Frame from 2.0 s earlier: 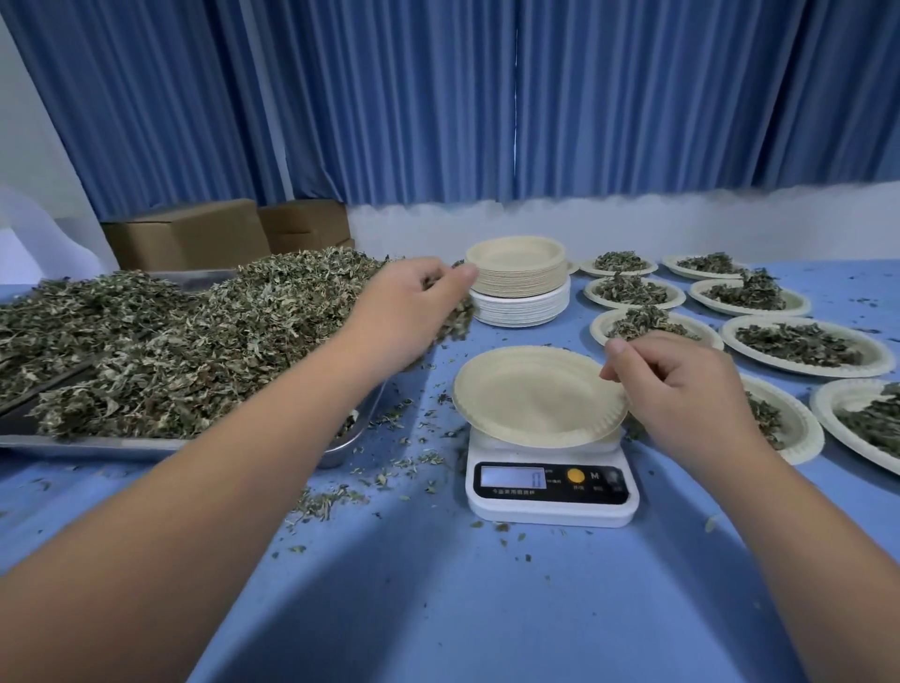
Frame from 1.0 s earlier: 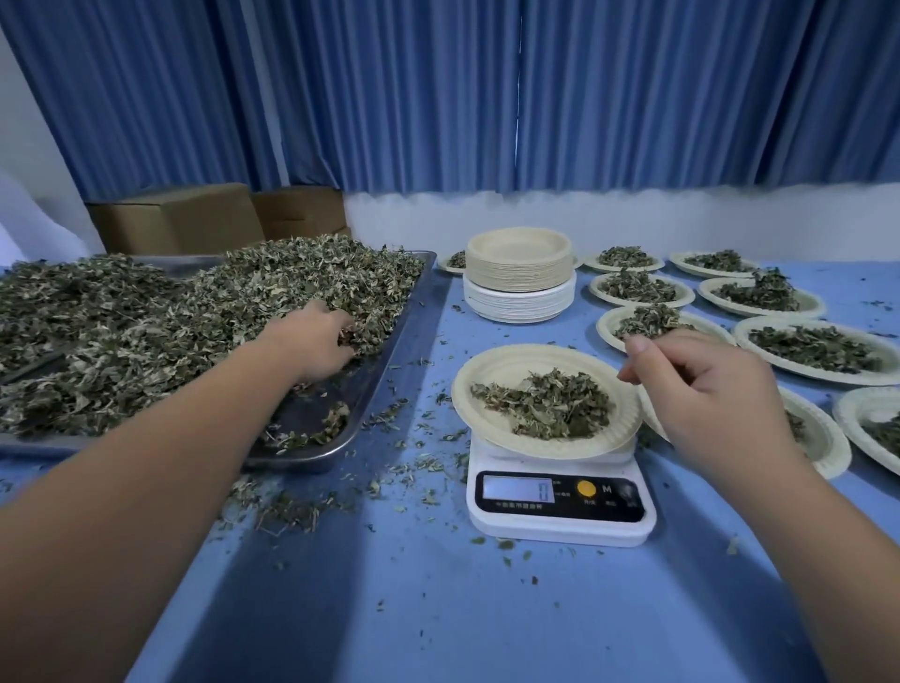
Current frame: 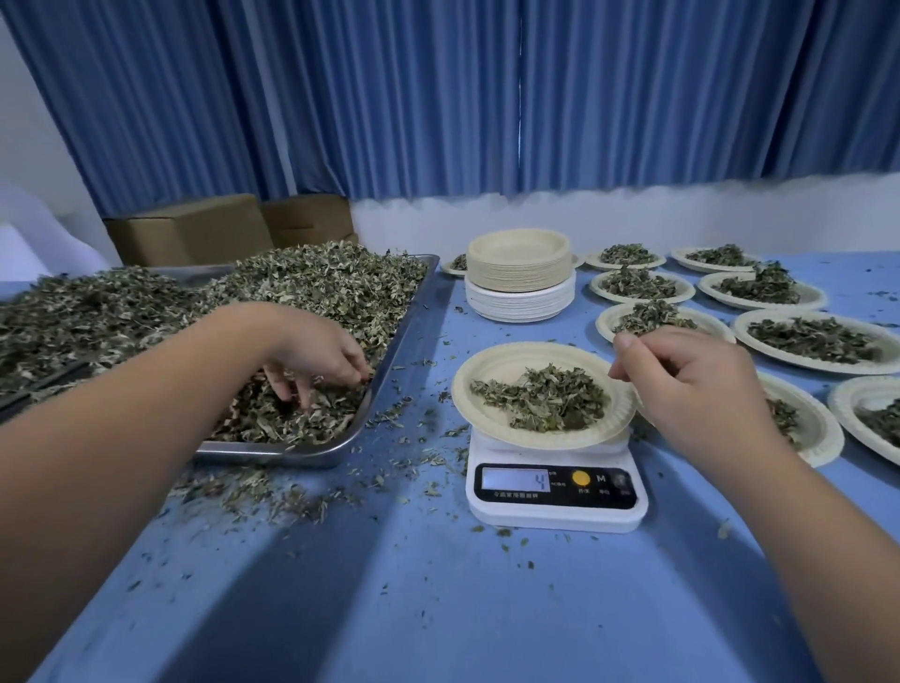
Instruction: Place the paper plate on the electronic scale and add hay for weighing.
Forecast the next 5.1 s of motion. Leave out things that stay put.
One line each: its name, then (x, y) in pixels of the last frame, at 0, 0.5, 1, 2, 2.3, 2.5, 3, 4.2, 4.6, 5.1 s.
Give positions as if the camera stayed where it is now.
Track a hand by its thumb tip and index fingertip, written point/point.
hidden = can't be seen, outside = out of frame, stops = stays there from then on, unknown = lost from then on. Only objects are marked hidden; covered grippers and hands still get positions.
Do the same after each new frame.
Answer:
beige paper plate: (543, 396) (543, 396) (543, 396) (543, 396) (543, 396) (543, 396) (543, 396) (540, 395) (552, 372) (632, 267)
handful of dried hay: (307, 408) (334, 410) (328, 399) (539, 364) (537, 372) hidden hidden hidden hidden hidden
left hand: (359, 375)/(366, 381) (389, 412)/(347, 436) (365, 390)/(338, 419) (585, 310)/(550, 339) (551, 291)/(540, 309) (459, 272)/(453, 297) (388, 346)/(393, 336) (464, 383)/(467, 393) (460, 379)/(460, 387) (564, 268)/(577, 265)
right hand: (620, 336)/(612, 383) (617, 343)/(608, 388) (615, 343)/(609, 391) (620, 335)/(615, 379) (621, 336)/(613, 382) (622, 335)/(617, 382) (620, 334)/(613, 379) (632, 380)/(652, 421) (667, 372)/(674, 388) (716, 247)/(709, 262)

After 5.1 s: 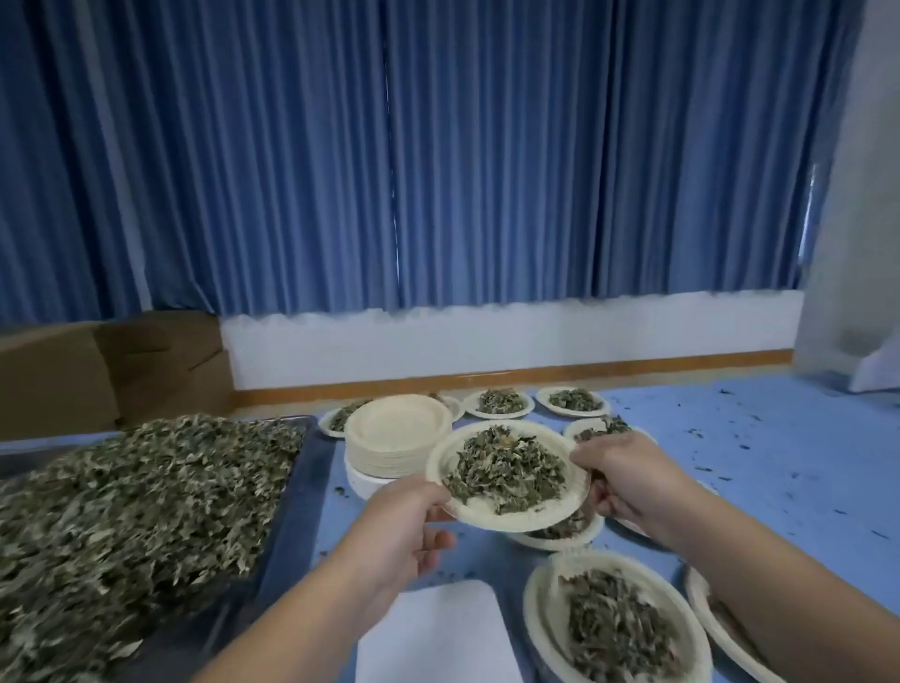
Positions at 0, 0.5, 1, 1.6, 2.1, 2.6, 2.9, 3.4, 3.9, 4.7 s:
beige paper plate: (508, 475) (576, 393) (664, 383) (656, 407) (650, 401) stops
left hand: (446, 496)/(457, 490) (526, 379)/(535, 382) (560, 352)/(577, 358) (568, 370)/(578, 371) (525, 346)/(534, 346) (377, 378)/(386, 378) (332, 448)/(344, 444) (245, 570)/(266, 566) (253, 605)/(258, 613) (260, 611)/(260, 625)
right hand: (575, 457)/(571, 469) (625, 405)/(633, 398) (697, 394)/(694, 393) (679, 418)/(679, 425) (626, 371)/(622, 376) (466, 373)/(461, 373) (475, 421)/(468, 421) (494, 499)/(490, 505) (412, 456)/(409, 457) (401, 433)/(401, 450)

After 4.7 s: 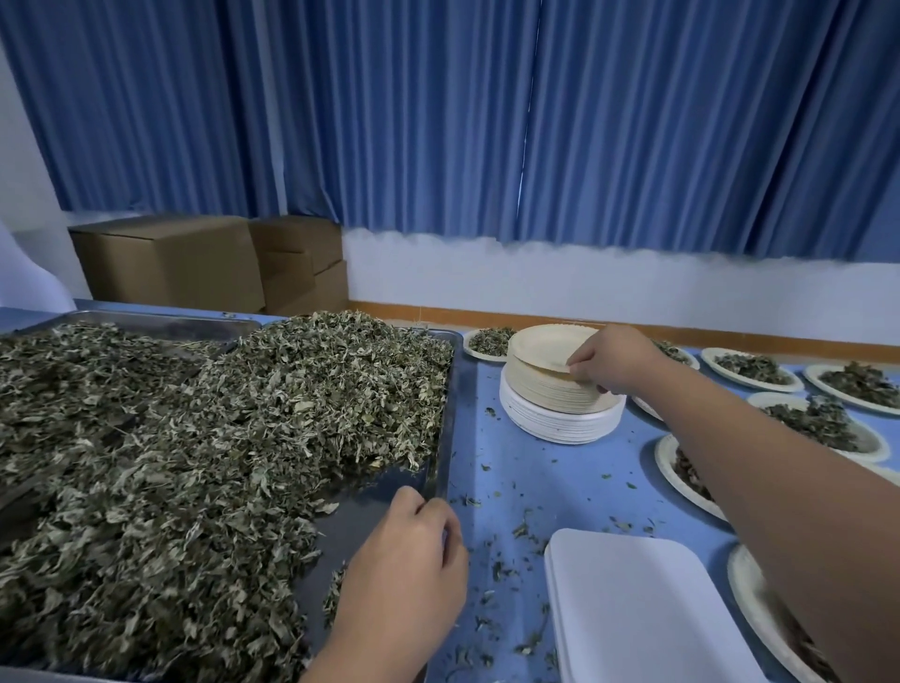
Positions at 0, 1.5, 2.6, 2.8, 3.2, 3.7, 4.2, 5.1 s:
beige paper plate: (560, 348) (673, 614) stops
handful of dried hay: hidden hidden hidden (363, 634) (372, 596) (362, 626) (349, 585) (702, 615)
left hand: (460, 515)/(458, 528) (452, 525)/(466, 537) (418, 474)/(421, 464) (437, 545)/(425, 574) (414, 626)/(405, 588) (438, 640)/(399, 641) (398, 518)/(373, 525) (747, 593)/(695, 524)
right hand: (583, 368)/(581, 386) (797, 629)/(760, 636) (754, 565)/(761, 606) (757, 566)/(766, 610) (749, 573)/(764, 617) (742, 579)/(754, 626) (761, 566)/(767, 612) (786, 550)/(783, 592)

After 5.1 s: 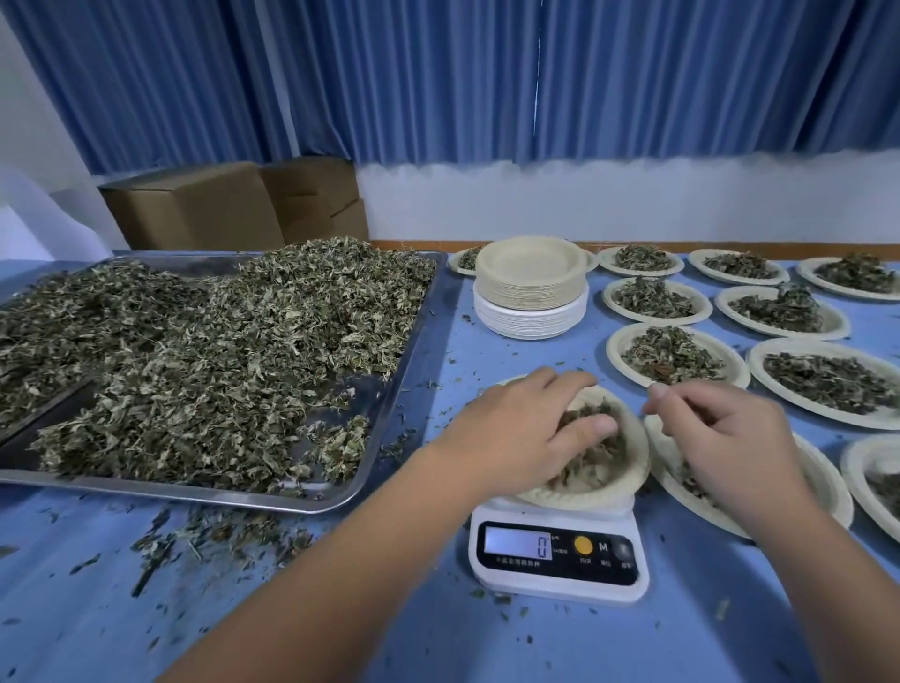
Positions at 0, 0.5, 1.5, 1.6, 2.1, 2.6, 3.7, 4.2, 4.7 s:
handful of dried hay: hidden hidden hidden (347, 446) (339, 480) (335, 478) (537, 424) (536, 426) hidden
left hand: (606, 417)/(590, 378) (398, 393)/(371, 407) (405, 352)/(392, 354) (408, 375)/(396, 375) (386, 428)/(387, 424) (370, 467)/(349, 490) (584, 382)/(561, 370) (364, 381)/(347, 352) (366, 419)/(358, 436)

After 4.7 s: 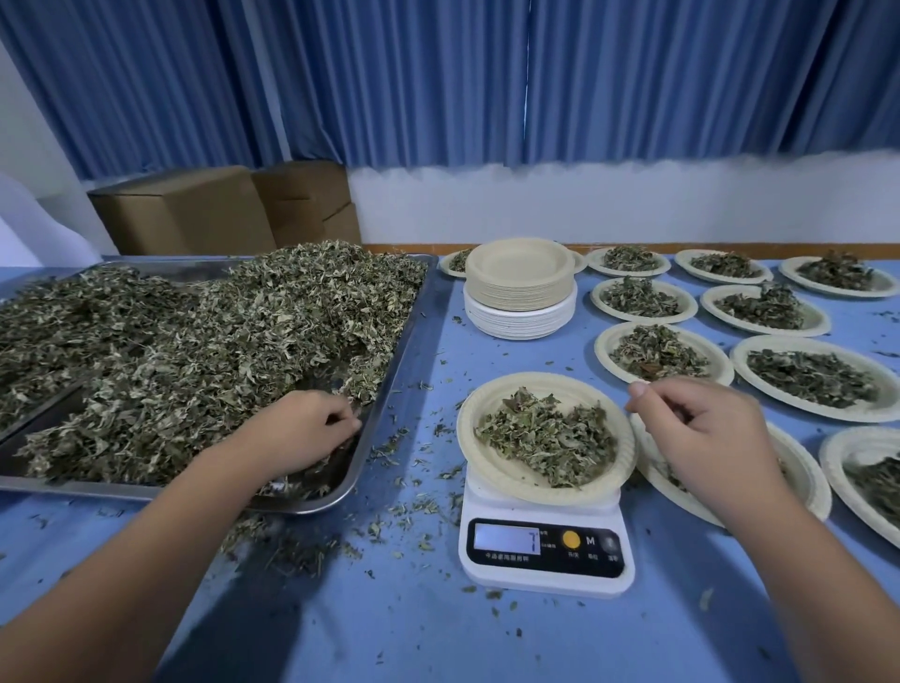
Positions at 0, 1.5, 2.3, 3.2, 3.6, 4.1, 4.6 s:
pinch of dried hay: hidden hidden (526, 400) (517, 393) (513, 401) (406, 356) (371, 363)
left hand: (357, 420)/(349, 437) (502, 416)/(523, 389) (532, 406)/(550, 393) (494, 384)/(523, 380) (486, 399)/(527, 393) (413, 366)/(426, 343) (378, 362)/(385, 339)
right hand: (635, 388)/(634, 423) (660, 408)/(644, 415) (668, 407)/(651, 409) (669, 406)/(651, 409) (667, 407)/(650, 410) (672, 409)/(653, 418) (659, 421)/(641, 426)

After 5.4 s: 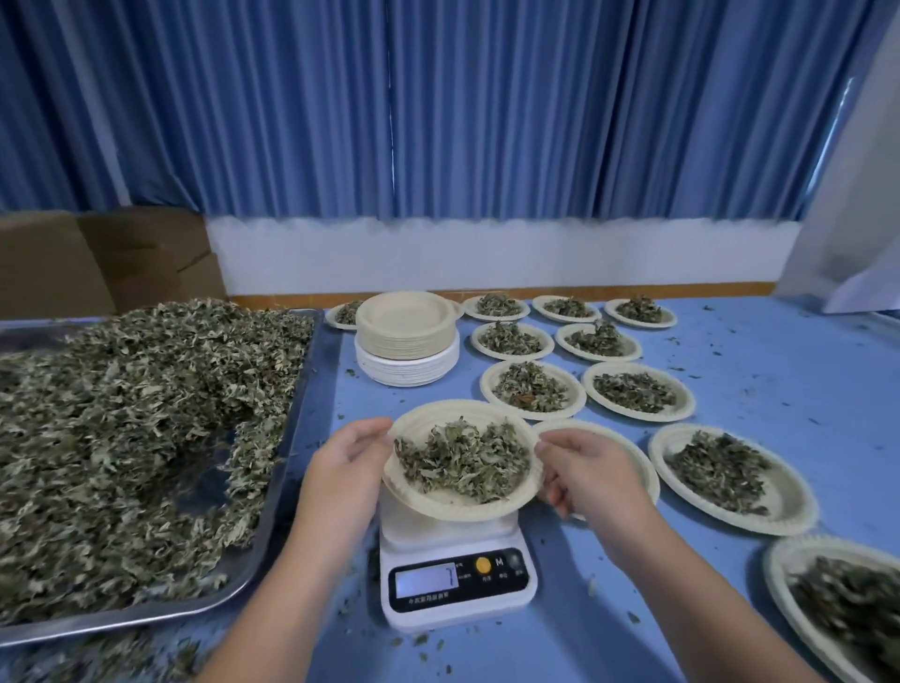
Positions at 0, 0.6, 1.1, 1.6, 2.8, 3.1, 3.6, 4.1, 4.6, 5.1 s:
beige paper plate: (461, 459) (657, 337) (696, 357) (681, 346) (634, 341) stops
beige paper plate: (405, 315) (405, 315) (405, 315) (405, 315) (405, 315) (400, 315) (399, 316) (398, 315) (398, 304) (432, 408)
left hand: (386, 435)/(395, 421) (562, 332)/(570, 323) (552, 328)/(567, 324) (534, 322)/(547, 316) (270, 431)/(286, 429) (274, 431)/(290, 431) (276, 430)/(291, 429) (282, 431)/(295, 430) (281, 431)/(296, 428) (277, 437)/(294, 436)
right hand: (536, 446)/(532, 442) (720, 348)/(715, 351) (744, 375)/(742, 375) (712, 362)/(717, 361) (404, 311)/(410, 283) (407, 324)/(410, 338) (412, 332)/(406, 340) (417, 331)/(415, 346) (411, 315)/(421, 323) (471, 455)/(452, 450)

